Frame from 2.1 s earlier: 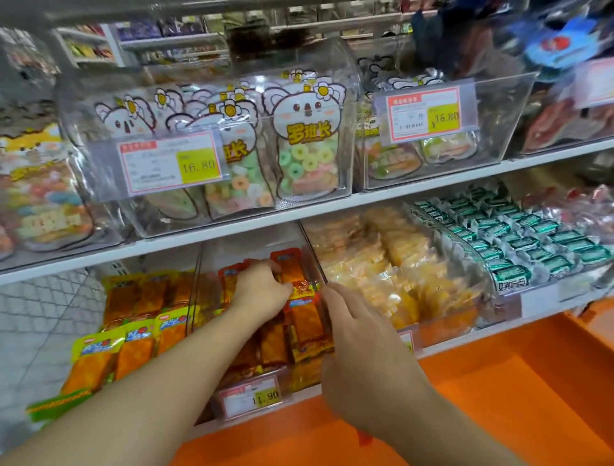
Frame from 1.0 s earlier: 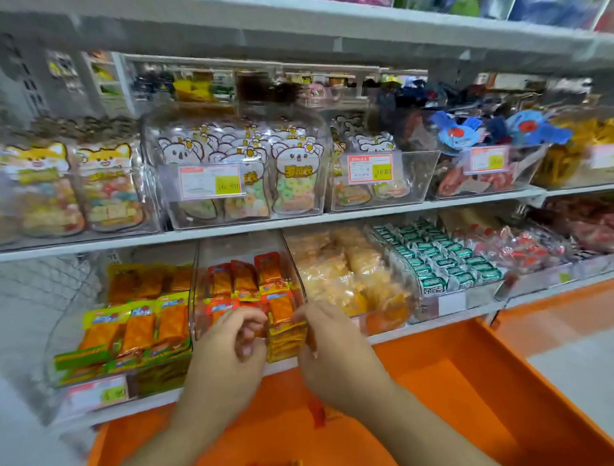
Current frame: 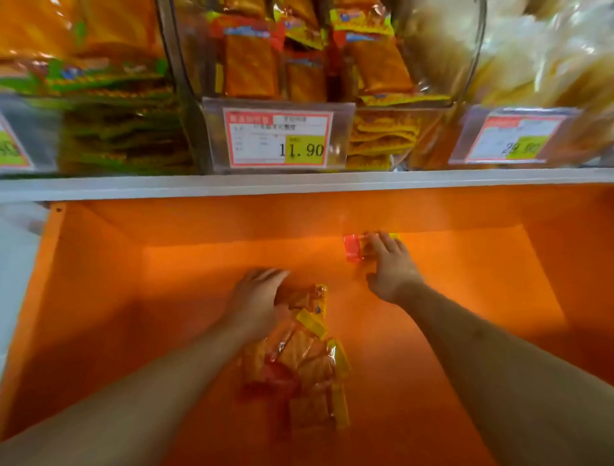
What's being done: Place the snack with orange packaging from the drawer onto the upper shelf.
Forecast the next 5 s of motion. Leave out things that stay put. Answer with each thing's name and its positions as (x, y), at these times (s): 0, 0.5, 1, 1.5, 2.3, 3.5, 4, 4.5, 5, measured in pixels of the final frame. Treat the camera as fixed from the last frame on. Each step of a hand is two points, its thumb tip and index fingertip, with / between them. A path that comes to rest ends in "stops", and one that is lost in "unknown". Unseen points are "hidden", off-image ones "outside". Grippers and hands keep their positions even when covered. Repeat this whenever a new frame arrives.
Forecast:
orange snack packet with red top: (367, 247) (354, 266) (360, 262) (423, 174) (228, 93) outside outside outside outside
orange snack packet with red top: (303, 300) (292, 291) (243, 289) hidden hidden hidden hidden hidden hidden
left hand: (287, 306)/(287, 268) (282, 304)/(280, 291) (234, 310)/(233, 263) unknown
right hand: (368, 272)/(373, 237) (367, 275)/(365, 268) (378, 277)/(370, 257) unknown

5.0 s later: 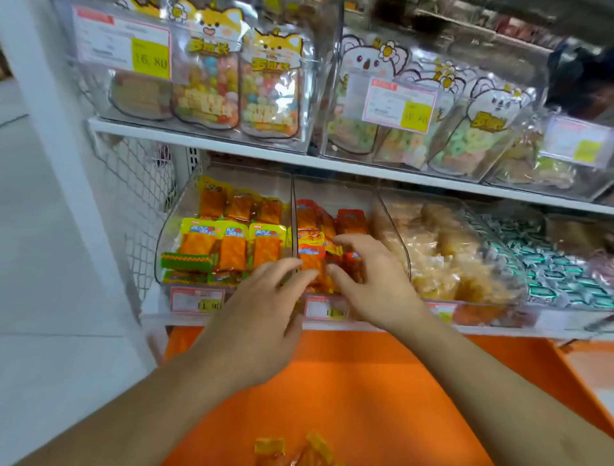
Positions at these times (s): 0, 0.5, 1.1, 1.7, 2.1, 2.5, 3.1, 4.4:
orange snack packet with red top: (270, 454) (270, 454) outside outside (286, 405) (308, 422) (334, 324) (322, 341)
orange snack packet with red top: (313, 454) (313, 454) outside outside (319, 417) (335, 406) (347, 314) (331, 329)
left hand: (306, 309)/(323, 261) outside/(284, 439) outside/(274, 442) outside/(269, 461) (304, 387)/(299, 387) (328, 431)/(326, 376) (312, 316)/(296, 299) (322, 346)/(306, 275)
right hand: (329, 265)/(333, 238) outside/(327, 437) outside/(296, 444) outside/(312, 459) (334, 414)/(329, 382) (341, 387)/(375, 369) (345, 329)/(351, 315) (329, 336)/(343, 305)

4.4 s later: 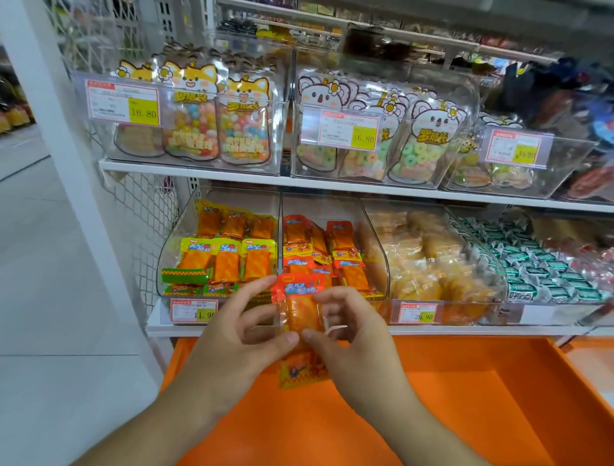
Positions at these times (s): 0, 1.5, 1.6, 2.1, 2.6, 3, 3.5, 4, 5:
orange snack packet with red top: (303, 325) (322, 271) stops
orange snack packet with red top: outside outside outside outside outside outside outside outside (316, 378)
orange snack packet with red top: outside outside outside outside outside outside outside outside (294, 406)
left hand: (295, 340)/(280, 279) (293, 297)/(295, 256) (292, 299)/(295, 259) (291, 300)/(295, 261) (294, 299)/(298, 255) (305, 400)/(309, 382) outside outside (295, 352)/(304, 365)
right hand: (304, 333)/(313, 304) (319, 276)/(323, 255) (321, 278)/(323, 257) (322, 277)/(327, 256) (330, 281)/(331, 258) (325, 421)/(320, 401) outside outside (331, 381)/(319, 360)

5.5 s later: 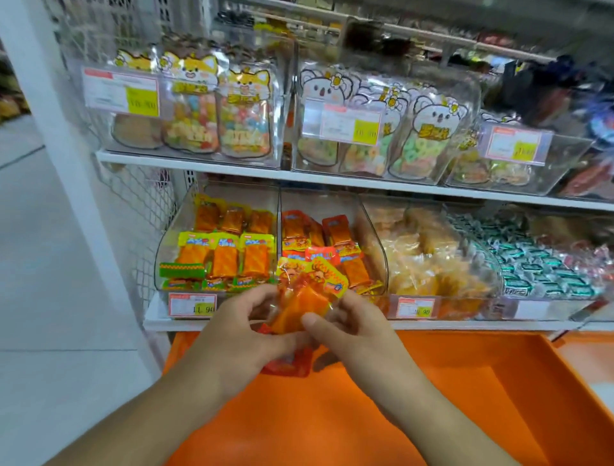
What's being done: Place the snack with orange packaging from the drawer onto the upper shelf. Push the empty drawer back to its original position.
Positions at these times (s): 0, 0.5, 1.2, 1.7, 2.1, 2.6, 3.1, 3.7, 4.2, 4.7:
orange drawer: (360, 413) (360, 413) (360, 413) (360, 413) (360, 413) (360, 413) (360, 413) (360, 413) (360, 413) (387, 462)
orange snack packet with red top: (301, 312) (306, 318) (290, 334) (296, 321) (340, 245) (323, 223) (323, 226) stops
orange snack packet with red top: (292, 327) (301, 330) (298, 343) (301, 337) (347, 253) hidden hidden hidden hidden hidden
left hand: (317, 336)/(300, 303) (312, 344)/(310, 303) (304, 329)/(289, 298) (291, 337)/(292, 299) (338, 250)/(321, 226) (326, 215)/(313, 220) (322, 237)/(318, 223) (328, 233)/(323, 217) (331, 333)/(343, 316) outside
right hand: (307, 317)/(325, 326) (309, 321)/(336, 317) (291, 352)/(303, 348) (298, 323)/(314, 335) (392, 292)/(381, 261) (397, 284)/(383, 247) (395, 284)/(383, 246) (394, 286)/(385, 247) (376, 341)/(370, 297) outside

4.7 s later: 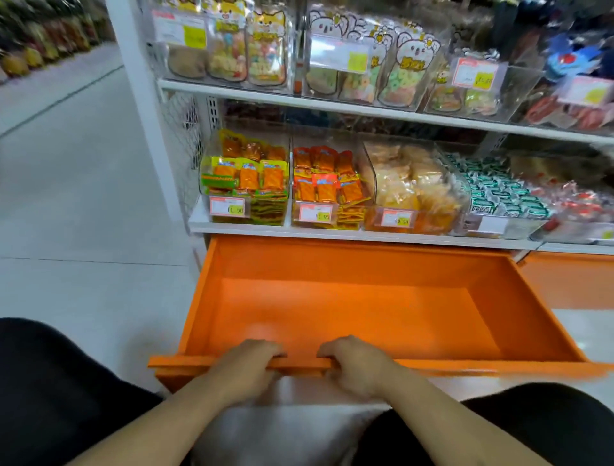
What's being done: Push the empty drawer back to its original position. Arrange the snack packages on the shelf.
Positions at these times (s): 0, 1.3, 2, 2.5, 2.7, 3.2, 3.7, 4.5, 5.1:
orange drawer: (365, 312) (355, 271) (351, 276) (350, 263) (347, 259) (344, 257) (336, 247) stops
left hand: (285, 372)/(289, 356) (285, 291)/(294, 273) (285, 312)/(288, 273) (297, 292)/(289, 256) (299, 284)/(289, 249) (301, 274)/(289, 240) (301, 273)/(290, 242) (338, 201)/(335, 185) (338, 210)/(331, 189)
right hand: (329, 373)/(316, 355) (319, 275)/(320, 272) (349, 315)/(374, 282) (345, 290)/(367, 261) (342, 279)/(365, 254) (340, 266)/(362, 245) (346, 265)/(361, 246) (347, 196)/(343, 185) (348, 200)/(346, 208)

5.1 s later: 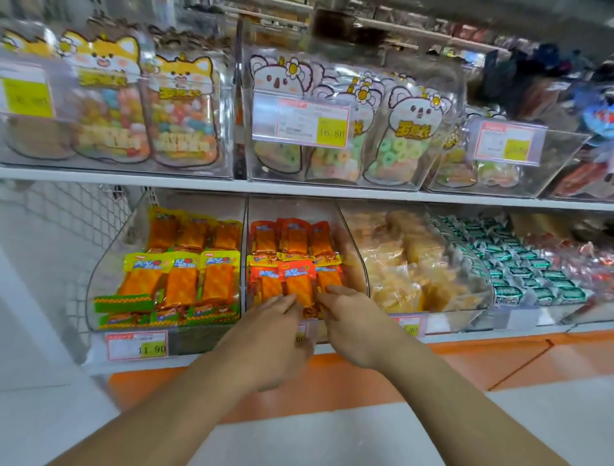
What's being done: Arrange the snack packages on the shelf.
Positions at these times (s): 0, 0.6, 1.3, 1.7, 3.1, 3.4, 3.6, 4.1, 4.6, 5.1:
orange snack packet with red top: (264, 239) (264, 239) (264, 239) (264, 244) (269, 257) (271, 257) (270, 255) (263, 238) stops
left hand: (317, 334)/(304, 292) (278, 267)/(267, 228) (279, 267)/(270, 231) (272, 263)/(266, 230) (267, 268)/(269, 242) (265, 269)/(267, 244) (264, 268)/(266, 244) (273, 280)/(276, 253) (284, 291)/(275, 281) (268, 299)/(279, 272)
right hand: (330, 311)/(328, 318) (303, 262)/(308, 234) (287, 261)/(286, 231) (275, 270)/(266, 240) (276, 294)/(262, 272) (276, 298)/(269, 270) (276, 286)/(271, 276) (300, 283)/(289, 284) (302, 300)/(300, 263) (284, 256)/(283, 232)

